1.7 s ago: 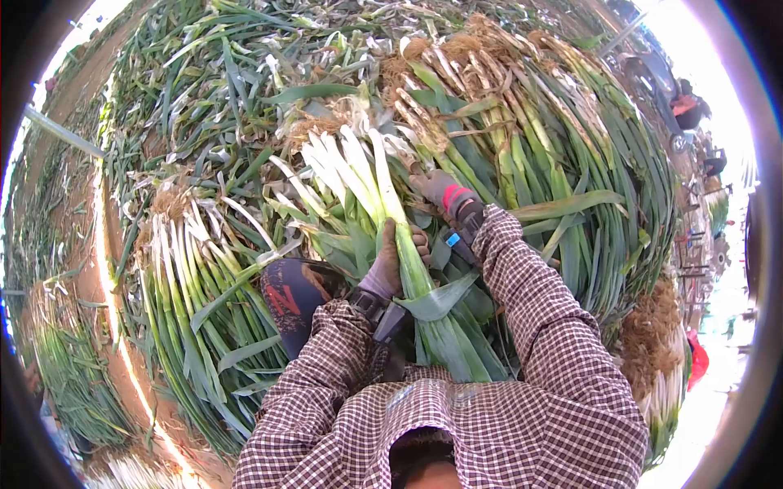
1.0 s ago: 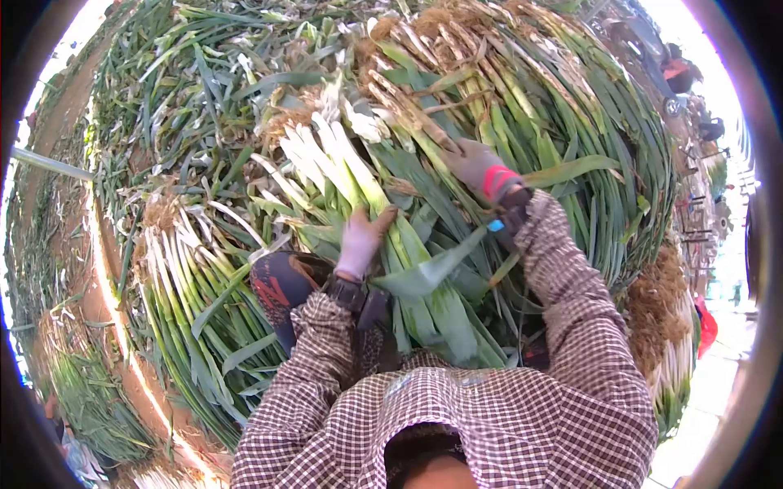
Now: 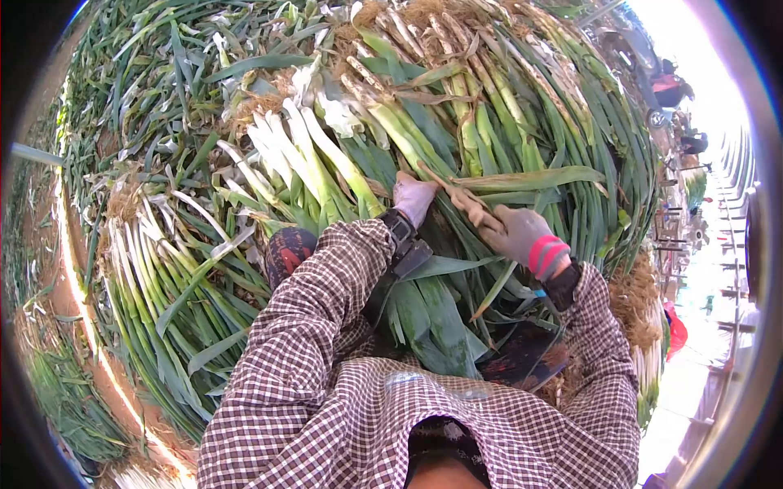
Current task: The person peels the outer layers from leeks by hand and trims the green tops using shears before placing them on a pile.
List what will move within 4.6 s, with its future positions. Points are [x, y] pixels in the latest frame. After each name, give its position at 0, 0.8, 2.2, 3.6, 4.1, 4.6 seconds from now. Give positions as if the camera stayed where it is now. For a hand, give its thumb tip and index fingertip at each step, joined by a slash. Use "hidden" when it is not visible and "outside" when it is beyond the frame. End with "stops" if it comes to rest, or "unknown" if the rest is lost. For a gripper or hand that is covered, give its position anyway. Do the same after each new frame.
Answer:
mud-covered shears: [465, 202] [417, 157] [383, 132] [405, 121] [442, 223] [419, 217]
leek with green leaves: [422, 171] [419, 184] [394, 207] hidden hidden hidden
leek with green leaves: hidden hidden hidden [419, 180] [395, 214] [408, 220]
left hand: [441, 183]/[411, 181] [435, 198]/[411, 186] [405, 197]/[403, 203] [401, 155]/[416, 156] [373, 199]/[386, 197] [404, 220]/[401, 212]
right hand: [483, 228]/[500, 221] [429, 177]/[451, 176] [388, 153]/[407, 157] [424, 149]/[439, 153] [465, 261]/[480, 256] [438, 246]/[456, 241]

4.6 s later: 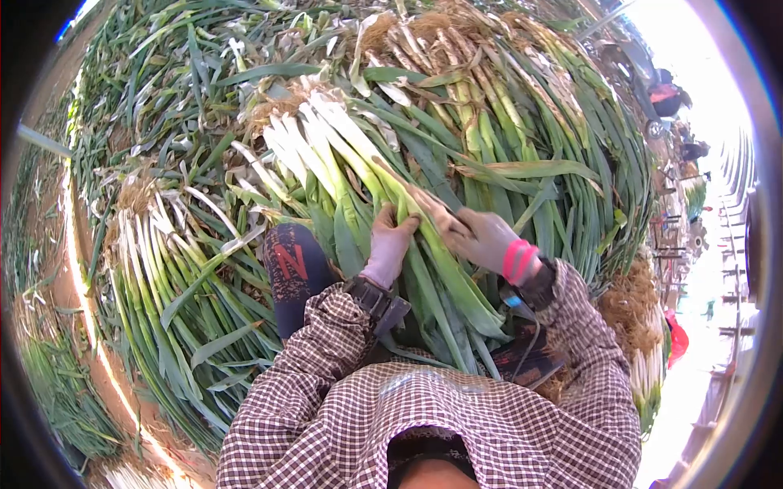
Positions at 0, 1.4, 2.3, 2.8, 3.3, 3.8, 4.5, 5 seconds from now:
mud-covered shears: [428, 205] [527, 211] [484, 234] [418, 131] [463, 176] [497, 212] [447, 174] [435, 151]
leek with green leaves: [416, 218] [399, 205] [399, 205] [399, 205] [399, 205] hidden hidden hidden
leek with green leaves: hidden [469, 160] [440, 191] [440, 188] [435, 197] [406, 204] stops
left hand: [414, 212]/[411, 205] [485, 171]/[464, 160] [454, 206]/[438, 197] [455, 205]/[439, 196] [430, 203]/[426, 189] [387, 210]/[374, 187] [449, 189]/[433, 185] [438, 213]/[440, 202]
right hand: [446, 231]/[462, 229] [533, 243]/[541, 241] [499, 260]/[510, 253] [421, 142]/[441, 142] [476, 198]/[489, 202] [507, 236]/[518, 237] [461, 192]/[471, 190] [452, 168]/[462, 166]

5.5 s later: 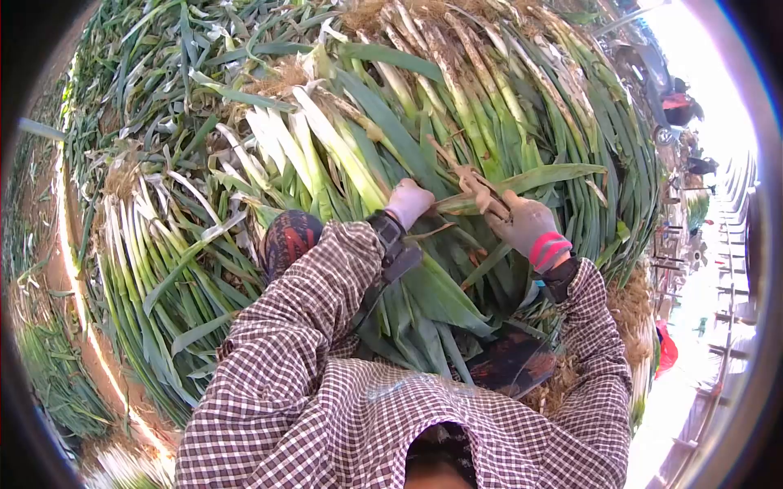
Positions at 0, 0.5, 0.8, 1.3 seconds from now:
mud-covered shears: [473, 187] [496, 210] [479, 226] [469, 211]
leek with green leaves: [416, 178] [441, 174] [438, 190] [428, 188]
left hand: [430, 199]/[422, 196] [458, 184]/[449, 173] [461, 208]/[437, 184] [440, 204]/[436, 197]
right hand: [490, 217]/[501, 202] [511, 249]/[524, 242] [498, 257]/[516, 254] [488, 246]/[506, 238]

